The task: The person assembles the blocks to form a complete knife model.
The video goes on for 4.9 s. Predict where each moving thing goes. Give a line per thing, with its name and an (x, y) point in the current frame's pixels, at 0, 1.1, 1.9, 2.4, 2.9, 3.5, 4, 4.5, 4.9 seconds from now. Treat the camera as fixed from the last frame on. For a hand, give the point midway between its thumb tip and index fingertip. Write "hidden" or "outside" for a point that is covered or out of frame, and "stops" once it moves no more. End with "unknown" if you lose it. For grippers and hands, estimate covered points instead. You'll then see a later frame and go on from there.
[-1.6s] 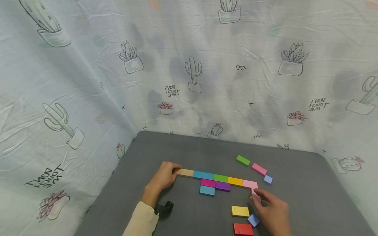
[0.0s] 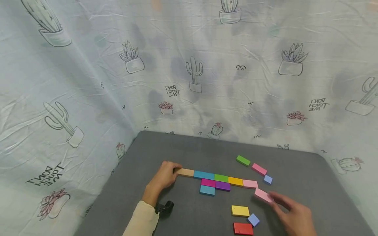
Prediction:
light pink rectangular block: (264, 196) (225, 192) (222, 194) stops
right hand: (269, 202) (228, 196) (224, 197) (222, 196) (221, 195) (220, 195) (221, 195) (239, 207) (243, 215)

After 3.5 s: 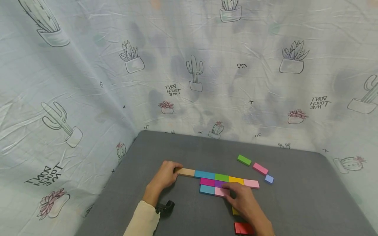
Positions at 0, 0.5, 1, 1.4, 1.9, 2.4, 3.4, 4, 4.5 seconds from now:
yellow rectangular block: (236, 210) (236, 210) (236, 210) (241, 210) (241, 210) (240, 202) (209, 198) (205, 197) (205, 197)
right hand: (221, 193) (222, 193) (240, 205) (243, 213) (243, 213) (243, 208) (209, 201) (204, 201) (204, 200)

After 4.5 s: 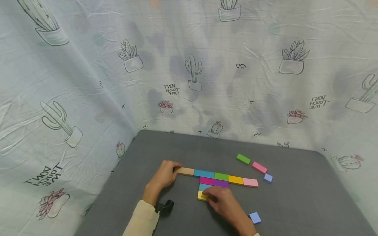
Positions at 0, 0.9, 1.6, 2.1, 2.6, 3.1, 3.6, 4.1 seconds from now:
bright pink rectangular block: (259, 168) hidden (260, 167) (260, 166) (261, 172) (253, 186) (241, 192) (232, 194)
left hand: (178, 171) (178, 171) (178, 171) (178, 171) (178, 171) (178, 171) (180, 171) (201, 184)
right hand: (203, 200) (249, 170) (264, 170) (266, 168) (266, 175) (258, 189) (244, 195) (235, 197)

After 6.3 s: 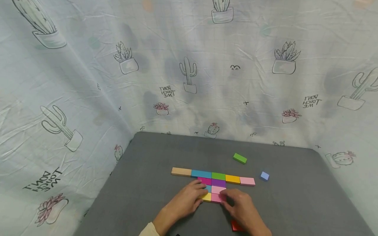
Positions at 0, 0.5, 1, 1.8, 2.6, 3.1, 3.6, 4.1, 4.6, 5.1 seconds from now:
green rectangular block: (240, 158) (240, 158) (240, 158) (239, 158) (242, 159) (245, 171) (243, 179) (236, 185) stops
left hand: (205, 200) (211, 201) (212, 202) stops
right hand: (219, 202) (232, 179) (247, 159) (243, 159) (246, 160) (250, 174) (247, 182) (240, 187) (237, 188) (236, 189)

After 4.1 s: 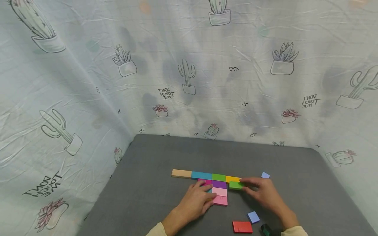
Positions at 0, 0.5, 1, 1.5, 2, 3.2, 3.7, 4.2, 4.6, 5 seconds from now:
red rectangular block: (242, 227) (242, 227) (242, 227) (242, 227) (242, 227) (242, 227) (242, 227) (239, 225) (242, 218) (242, 202)
small periwinkle square block: (253, 217) (253, 217) (253, 217) (253, 217) (253, 217) (251, 216) (249, 213) stops
right hand: (240, 188) (237, 189) (236, 190) (235, 190) (235, 190) (255, 228) (247, 228) (242, 228) (246, 221) (247, 207)

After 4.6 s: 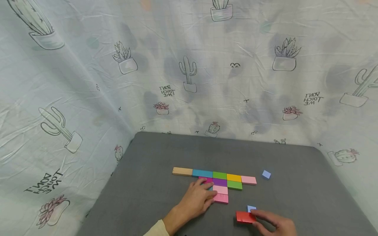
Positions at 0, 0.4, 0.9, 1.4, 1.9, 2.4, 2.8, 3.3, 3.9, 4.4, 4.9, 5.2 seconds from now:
red rectangular block: (246, 217) (245, 201) (239, 192) stops
right hand: (249, 220) (250, 206) (243, 196) (239, 194) (238, 194) (237, 196) (237, 196) (236, 195) (259, 175) (270, 175) (269, 178) (268, 178)

